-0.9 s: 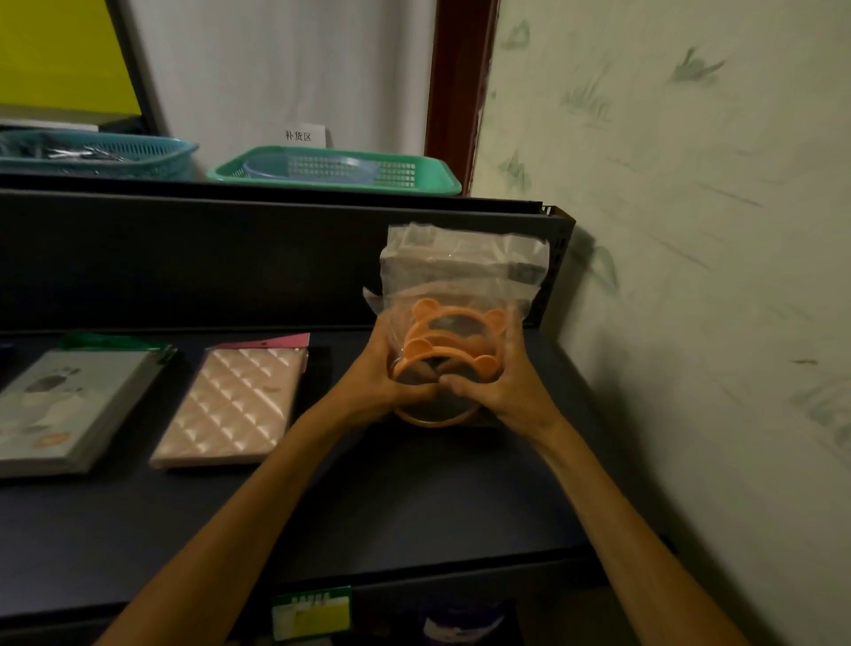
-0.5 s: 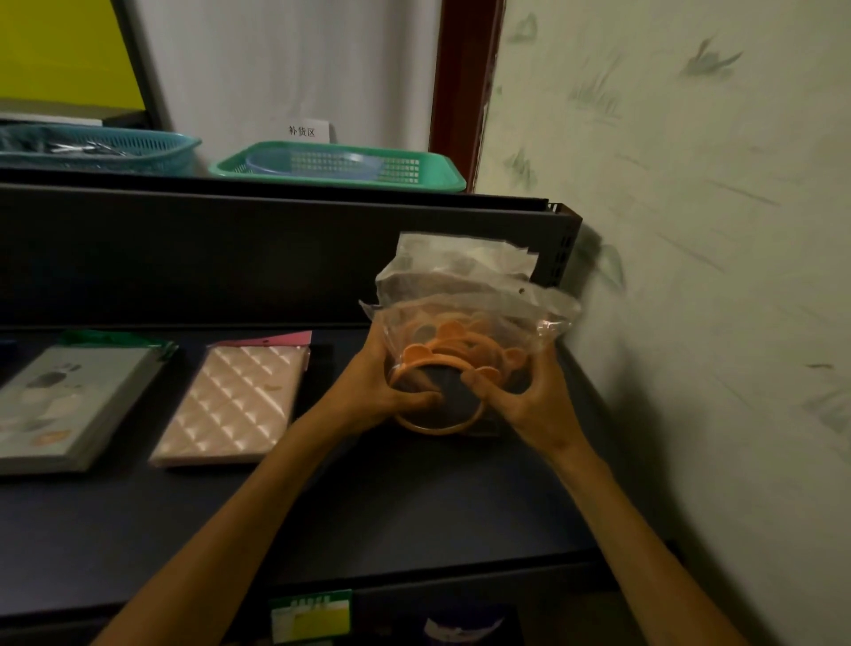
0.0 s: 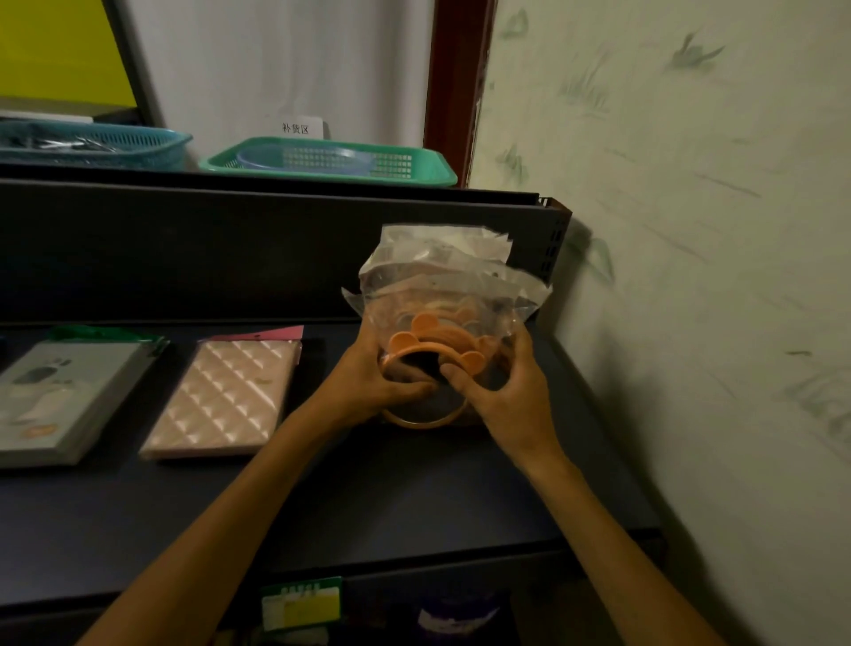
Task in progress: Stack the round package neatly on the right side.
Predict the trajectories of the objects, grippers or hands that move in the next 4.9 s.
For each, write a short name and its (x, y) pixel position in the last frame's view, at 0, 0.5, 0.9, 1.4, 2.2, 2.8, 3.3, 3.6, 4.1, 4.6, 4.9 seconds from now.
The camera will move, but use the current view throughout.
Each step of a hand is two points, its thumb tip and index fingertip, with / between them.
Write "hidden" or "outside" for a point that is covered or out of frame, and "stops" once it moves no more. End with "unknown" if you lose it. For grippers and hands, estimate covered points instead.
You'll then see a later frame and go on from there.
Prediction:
left hand: (433, 393)/(403, 310) (443, 375)/(419, 315) (428, 389)/(405, 307) (428, 389)/(403, 313) (437, 395)/(405, 313) (435, 394)/(400, 305) (417, 365)/(385, 322) (416, 348)/(384, 337) (436, 372)/(401, 312) (428, 386)/(398, 308) (431, 395)/(397, 307)
right hand: (446, 368)/(493, 306) (445, 375)/(467, 312) (442, 375)/(488, 300) (420, 369)/(439, 318) (420, 378)/(435, 354) (426, 383)/(426, 364) (445, 356)/(441, 353) (455, 338)/(479, 324) (441, 381)/(462, 319) stops

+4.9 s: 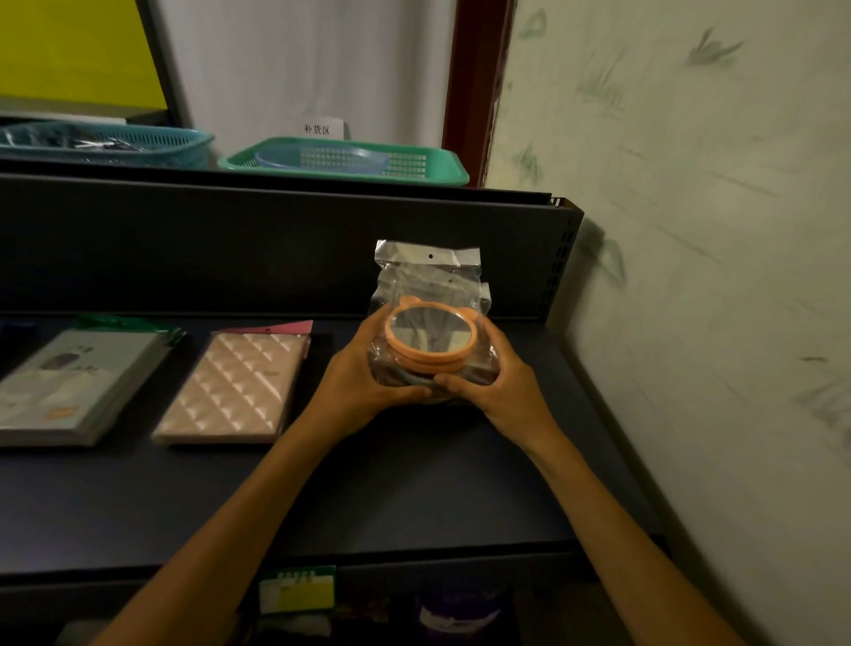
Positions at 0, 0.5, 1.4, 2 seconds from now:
left hand: (433, 391)/(402, 304) (436, 391)/(403, 306) (431, 372)/(396, 293) (435, 366)/(399, 293)

